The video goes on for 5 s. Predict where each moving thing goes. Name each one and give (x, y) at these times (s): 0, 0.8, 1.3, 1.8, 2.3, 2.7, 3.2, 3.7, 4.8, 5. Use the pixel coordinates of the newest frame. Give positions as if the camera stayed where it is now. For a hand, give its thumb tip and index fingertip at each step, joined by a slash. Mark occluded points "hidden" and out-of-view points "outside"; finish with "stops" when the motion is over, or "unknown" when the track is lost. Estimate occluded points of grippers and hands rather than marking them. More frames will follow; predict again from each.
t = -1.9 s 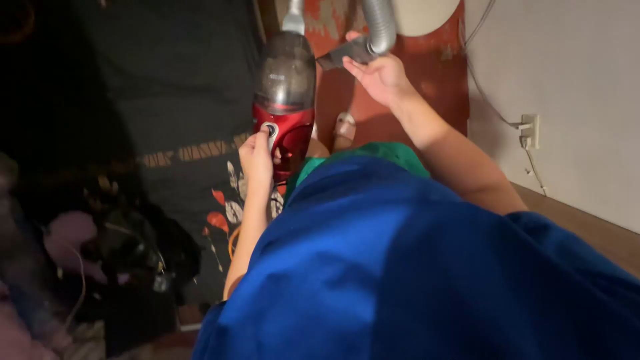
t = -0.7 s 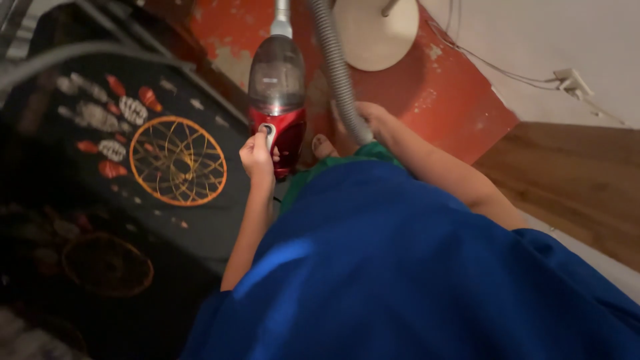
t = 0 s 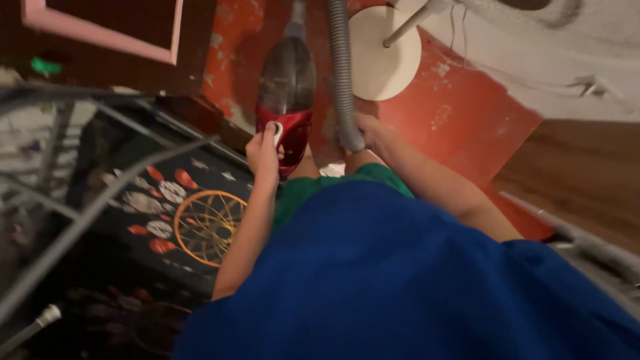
red handheld vacuum cleaner: (285, 110) (311, 106) (300, 138) (301, 142) (293, 140) (274, 141) (226, 134) (151, 209) (185, 262) (187, 264)
gray vacuum hose with nozzle: (343, 100) (330, 119) (318, 145) (324, 156) (294, 166) (285, 163) (223, 147) (121, 227) (147, 284) (147, 289)
black power plug with cord: hidden hidden hidden hidden hidden hidden (247, 247) (247, 247) (264, 230) (261, 236)
left hand: (269, 124)/(279, 136) (302, 108)/(307, 114) (300, 124)/(306, 130) (299, 125)/(304, 132) (299, 124)/(308, 128) (288, 121)/(296, 125) (266, 119)/(263, 113) (211, 171)/(210, 165) (258, 230)/(263, 225) (254, 236)/(258, 230)
right hand: (335, 112)/(333, 118) (345, 114)/(337, 115) (340, 126)/(335, 126) (347, 128)/(336, 131) (319, 127)/(315, 128) (308, 125)/(299, 126) (267, 109)/(257, 114) (218, 141)/(209, 153) (215, 206)/(217, 215) (215, 206)/(217, 215)

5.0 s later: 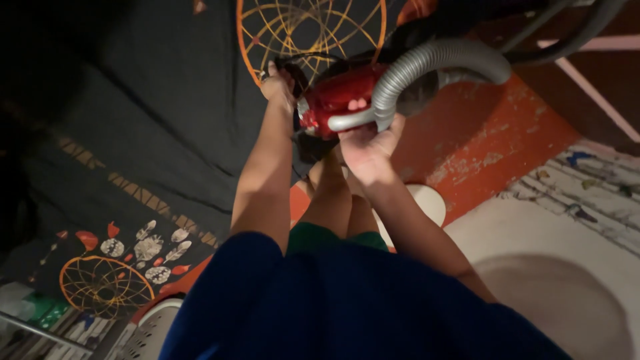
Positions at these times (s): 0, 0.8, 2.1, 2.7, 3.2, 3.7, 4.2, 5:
red handheld vacuum cleaner: (364, 95) (378, 119) outside outside stops
gray vacuum hose with nozzle: (405, 70) (443, 61) outside outside stops
black power plug with cord: (270, 73) hidden outside outside outside hidden hidden hidden
right hand: (394, 107)/(376, 101) (415, 113)/(390, 109) outside/(279, 18) outside outside unknown

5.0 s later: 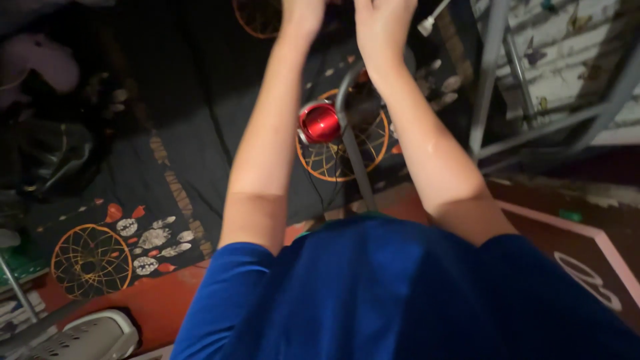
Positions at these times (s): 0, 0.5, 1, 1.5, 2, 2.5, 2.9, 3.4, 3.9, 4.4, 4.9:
red handheld vacuum cleaner: (334, 117) (334, 117) (334, 117) (344, 104) (359, 117) (331, 173) (361, 224) (446, 307) (463, 357) (429, 329) (410, 300)
gray vacuum hose with nozzle: (342, 100) (342, 100) (349, 87) (346, 111) (372, 136) (363, 184) (392, 238) (427, 314) (418, 326) (395, 312) (385, 286)
right hand: outside (407, 101)/(403, 97) (359, 147)/(355, 149) (364, 152)/(351, 150) (376, 176)/(369, 172) (368, 218)/(360, 210) (372, 249)/(365, 244) (396, 301)/(391, 293) (393, 309)/(390, 306) (385, 306)/(385, 301) (371, 286)/(370, 282)

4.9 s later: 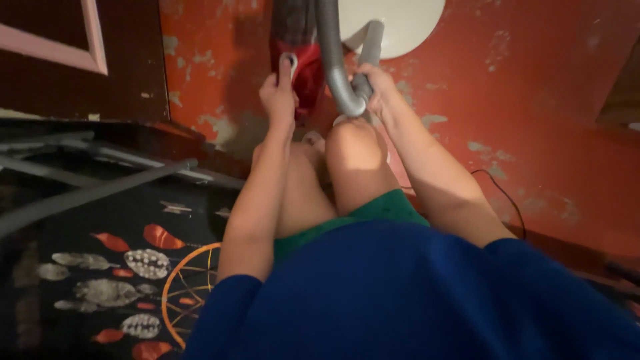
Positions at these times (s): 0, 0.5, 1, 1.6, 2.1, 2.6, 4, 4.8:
red handheld vacuum cleaner: (296, 45) (314, 24) (305, 31) (318, 19) (319, 23) (311, 10) (331, 13) (352, 15)
gray vacuum hose with nozzle: (334, 65) (345, 48) (340, 55) (349, 42) (335, 51) (349, 38) (362, 67) (389, 67)
left hand: (282, 62)/(290, 86) (316, 48)/(324, 52) (293, 46)/(304, 61) (303, 43)/(312, 54) (299, 39)/(308, 52) (293, 40)/(306, 46) (302, 26)/(316, 38) (320, 25)/(332, 39)
right hand: (356, 68)/(353, 72) (362, 48)/(357, 54) (351, 67)/(343, 76) (364, 66)/(356, 70) (360, 63)/(363, 56) (365, 35)/(373, 29) (375, 70)/(374, 63) (403, 72)/(396, 73)

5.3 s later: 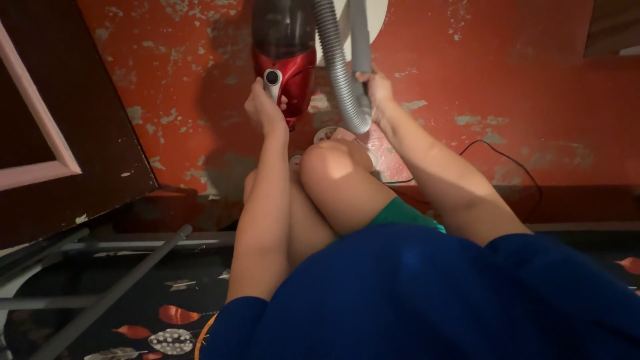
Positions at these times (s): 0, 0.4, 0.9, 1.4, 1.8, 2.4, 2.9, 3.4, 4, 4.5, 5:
red handheld vacuum cleaner: (284, 54) (278, 55) (280, 45) (284, 40) (292, 41) (308, 40) (302, 43) (280, 70) (288, 61) (294, 60) (302, 54)
gray vacuum hose with nozzle: (339, 80) (324, 78) (324, 54) (336, 32) (342, 42) (365, 33) (363, 67) (343, 98) (348, 89) (342, 82) (359, 68)
left hand: (256, 77)/(276, 85) (254, 79)/(273, 84) (261, 75)/(276, 79) (263, 71)/(279, 74) (269, 71)/(284, 75) (280, 66)/(295, 73) (275, 66)/(291, 73) (249, 88)/(267, 96) (259, 79)/(276, 86) (262, 78)/(280, 87) (272, 71)/(290, 83)
right hand: (359, 73)/(357, 65) (342, 76)/(339, 68) (344, 45)/(343, 41) (354, 7)/(350, 10) (361, 15)/(359, 21) (377, 19)/(371, 21) (379, 61)/(372, 55) (355, 104)/(351, 105) (355, 93)/(341, 88) (356, 87)/(351, 90) (372, 63)/(360, 66)

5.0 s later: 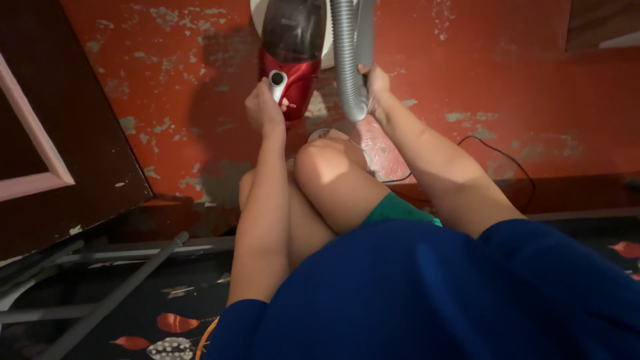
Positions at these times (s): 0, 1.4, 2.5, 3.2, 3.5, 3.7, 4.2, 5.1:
red handheld vacuum cleaner: (291, 60) (304, 57) (266, 93) (221, 116) (215, 107) (213, 98) (219, 77) (238, 44)
gray vacuum hose with nozzle: (348, 72) (363, 81) (352, 112) (305, 120) (302, 117) (292, 117) (289, 84) (291, 35)
left hand: (263, 78)/(281, 88) (278, 72)/(292, 82) (237, 107)/(259, 115) (202, 142)/(224, 140) (196, 131)/(219, 129) (193, 125)/(216, 123) (205, 109)/(226, 109) (225, 75)/(243, 73)
right hand: (360, 67)/(348, 71) (372, 86)/(362, 86) (352, 113)/(344, 122) (300, 121)/(299, 127) (295, 124)/(295, 124) (289, 115)/(284, 117) (300, 80)/(298, 70) (297, 20)/(292, 25)

